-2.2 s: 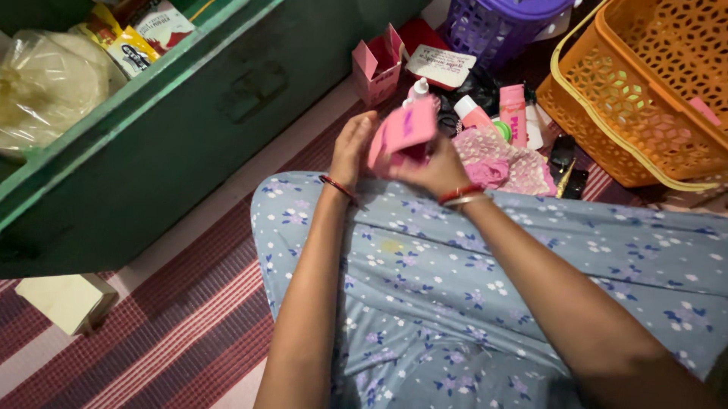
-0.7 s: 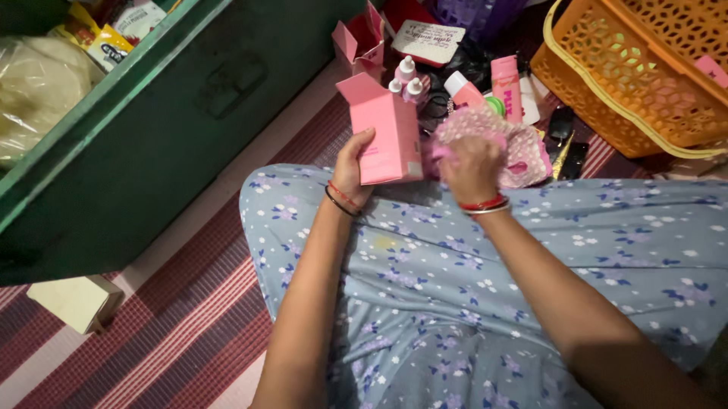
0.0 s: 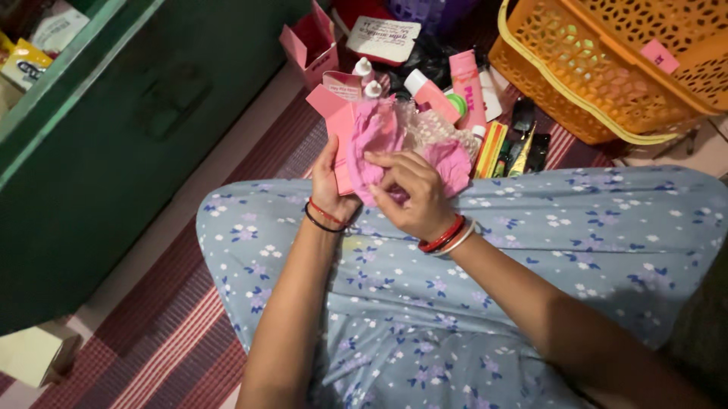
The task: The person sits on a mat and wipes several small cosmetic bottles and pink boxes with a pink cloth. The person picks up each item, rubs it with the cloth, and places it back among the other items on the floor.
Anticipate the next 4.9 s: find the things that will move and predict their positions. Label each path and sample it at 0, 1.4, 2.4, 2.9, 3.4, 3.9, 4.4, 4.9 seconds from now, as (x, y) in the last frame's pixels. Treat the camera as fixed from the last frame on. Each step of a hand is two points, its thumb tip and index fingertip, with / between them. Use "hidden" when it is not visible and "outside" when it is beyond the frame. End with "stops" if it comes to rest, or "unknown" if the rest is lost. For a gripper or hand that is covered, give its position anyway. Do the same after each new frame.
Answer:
pink PLIX carton with guava picture: (347, 134) (362, 140) (365, 125) (355, 124) (372, 142) (371, 135) (355, 129) (360, 121)
pink cloth: (384, 145) (409, 168) (419, 165) (418, 155) (399, 121) (395, 153) (402, 172) (413, 170)
left hand: (335, 135)/(371, 125) (334, 135)/(364, 125) (323, 139)/(363, 127) (327, 140)/(364, 128) (348, 144)/(378, 131) (344, 142)/(370, 131) (330, 140)/(360, 131) (324, 140)/(359, 126)
right hand: (374, 186)/(385, 184) (394, 177)/(395, 164) (381, 177)/(387, 140) (427, 158)/(430, 136) (376, 156)/(390, 95) (375, 212)/(377, 142) (373, 199)/(394, 163) (386, 185)/(394, 163)

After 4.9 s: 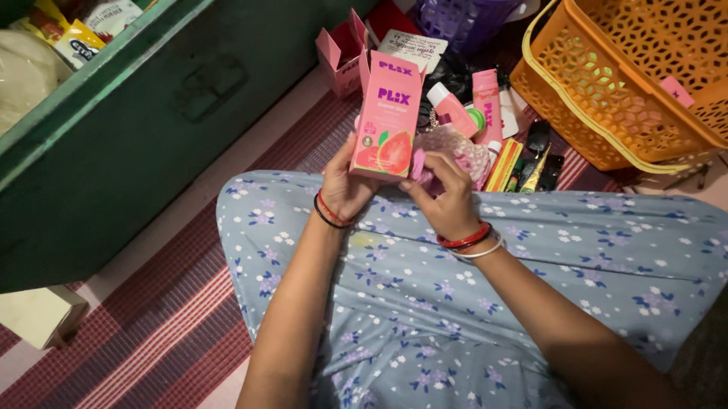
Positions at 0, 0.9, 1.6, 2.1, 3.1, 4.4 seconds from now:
pink PLIX carton with guava picture: (386, 120) (386, 132) (383, 130) (377, 124) (408, 139) (381, 147)
pink cloth: (435, 166) (415, 109) (416, 132) (428, 175) (407, 149) (430, 158)
left hand: (350, 135)/(383, 125) (363, 143)/(390, 129) (364, 146)/(387, 129) (357, 142)/(378, 128) (374, 147)/(398, 137) (352, 137)/(387, 125)
right hand: (405, 183)/(415, 161) (383, 170)/(401, 100) (380, 183)/(415, 106) (420, 190)/(426, 183) (373, 198)/(383, 139) (371, 212)/(383, 134)

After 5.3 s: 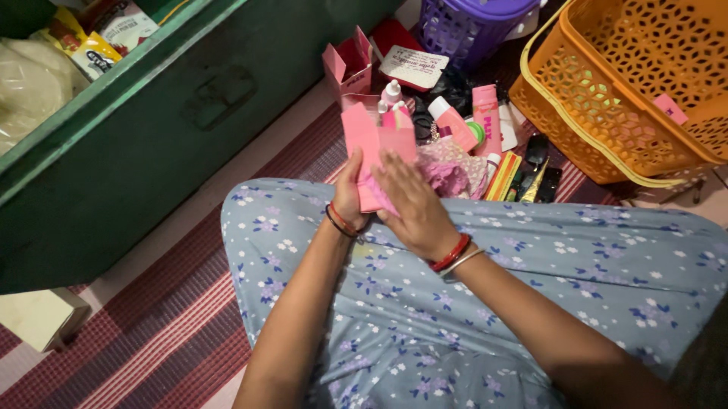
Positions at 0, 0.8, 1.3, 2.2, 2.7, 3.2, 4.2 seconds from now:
pink PLIX carton with guava picture: (377, 155) (364, 139) (378, 144) (396, 145) (392, 149) (362, 138) (379, 141)
pink cloth: (421, 182) (407, 167) (428, 153) (416, 159) (426, 151) (429, 177) (412, 157)
left hand: (358, 148)/(389, 143) (347, 142)/(389, 133) (361, 142)/(401, 136) (369, 152)/(396, 135) (376, 157)/(394, 143) (339, 144)/(363, 131) (359, 146)/(387, 135)
right hand: (377, 211)/(375, 165) (367, 197)/(395, 144) (430, 147)/(434, 130) (393, 166)/(418, 117) (416, 152)/(433, 116) (466, 153)/(474, 147) (394, 191)/(381, 169)

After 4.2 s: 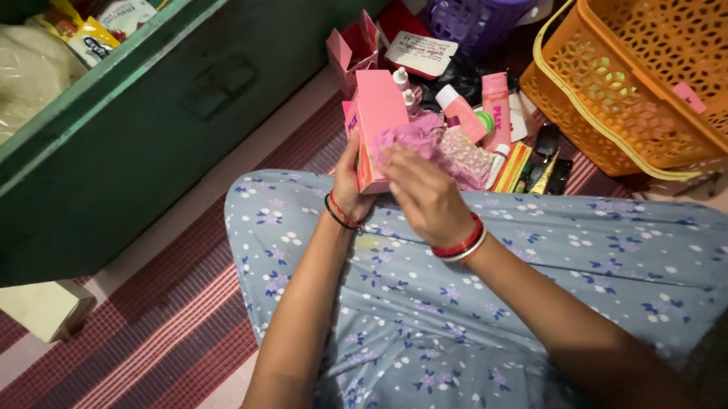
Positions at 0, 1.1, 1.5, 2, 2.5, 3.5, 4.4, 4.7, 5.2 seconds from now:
pink PLIX carton with guava picture: (377, 128) (378, 128) (385, 134) (380, 128) (370, 133) (371, 129) (358, 120) (311, 93) (313, 121)
pink cloth: (412, 145) (422, 154) (430, 146) (407, 151) (404, 158) (435, 142) (417, 149) (417, 159) (417, 159)
left hand: (355, 134)/(384, 122) (343, 135)/(377, 124) (355, 135)/(391, 127) (355, 132)/(387, 122) (347, 134)/(380, 124) (346, 136)/(378, 115) (347, 128)/(344, 119) (324, 135)/(281, 97) (318, 151)/(284, 124)
right hand: (393, 182)/(379, 159) (437, 177)/(415, 150) (437, 169)/(425, 147) (383, 181)/(374, 139) (375, 193)/(362, 158) (407, 158)/(425, 117) (416, 189)/(401, 181) (443, 144)/(446, 136) (362, 137)/(365, 114)

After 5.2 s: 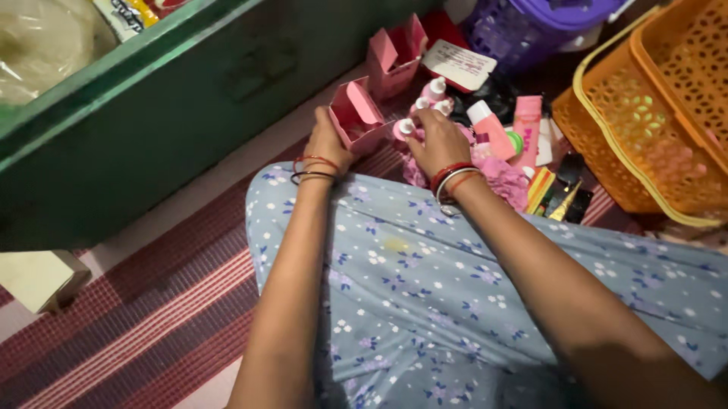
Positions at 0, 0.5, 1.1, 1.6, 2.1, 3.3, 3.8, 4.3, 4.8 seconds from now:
pink cloth: (472, 173) (472, 173) (472, 173) (472, 161) (511, 163) (465, 152) (458, 150) stops
pink dropper bottle with white cap: (404, 132) (407, 138) (451, 155) (425, 157) (432, 155) (413, 147) (429, 163) (431, 178) (427, 173)
left hand: (359, 146)/(330, 115) (363, 162)/(324, 109) (454, 173)/(442, 146) (433, 167)/(428, 165) (441, 175)/(430, 159) (433, 169)/(422, 157) (443, 186)/(432, 156) (440, 205)/(439, 190) (440, 188)/(427, 173)
right hand: (408, 139)/(415, 117) (415, 134)/(416, 122) (470, 142)/(467, 135) (478, 185)/(488, 179) (540, 136)/(538, 146) (443, 187)/(447, 174) (452, 149)/(449, 150) (425, 164)/(423, 158) (423, 151)/(432, 165)

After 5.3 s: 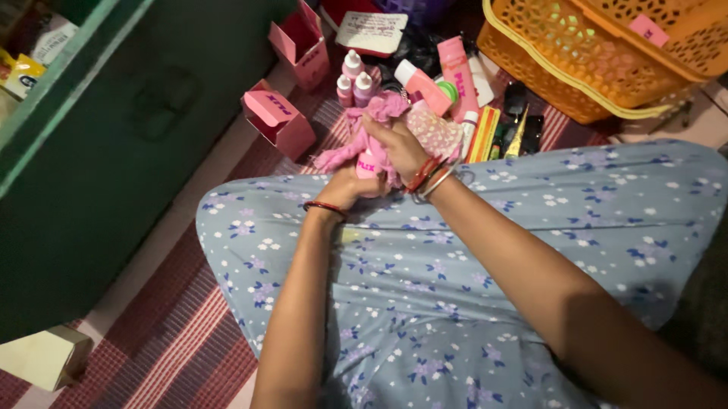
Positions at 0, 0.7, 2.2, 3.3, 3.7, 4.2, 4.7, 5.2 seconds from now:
pink cloth: (370, 134) (394, 121) (372, 130) (383, 132) (384, 130) (369, 132) (371, 139) (376, 141)
pink dropper bottle with white cap: (369, 160) (349, 145) (347, 147) (364, 144) (369, 148) (352, 150) (347, 150) (358, 151)
left hand: (383, 183)/(383, 182) (362, 150)/(359, 136) (340, 137)/(343, 133) (356, 142)/(355, 136) (365, 150)/(360, 137) (352, 150)/(350, 140) (349, 150)/(350, 145) (358, 153)/(359, 144)
right hand: (367, 119)/(357, 112) (442, 87)/(405, 85) (354, 173)/(350, 131) (392, 129)/(385, 152) (389, 137)/(393, 134) (350, 150)/(354, 128) (361, 142)/(368, 152) (365, 137)/(354, 148)

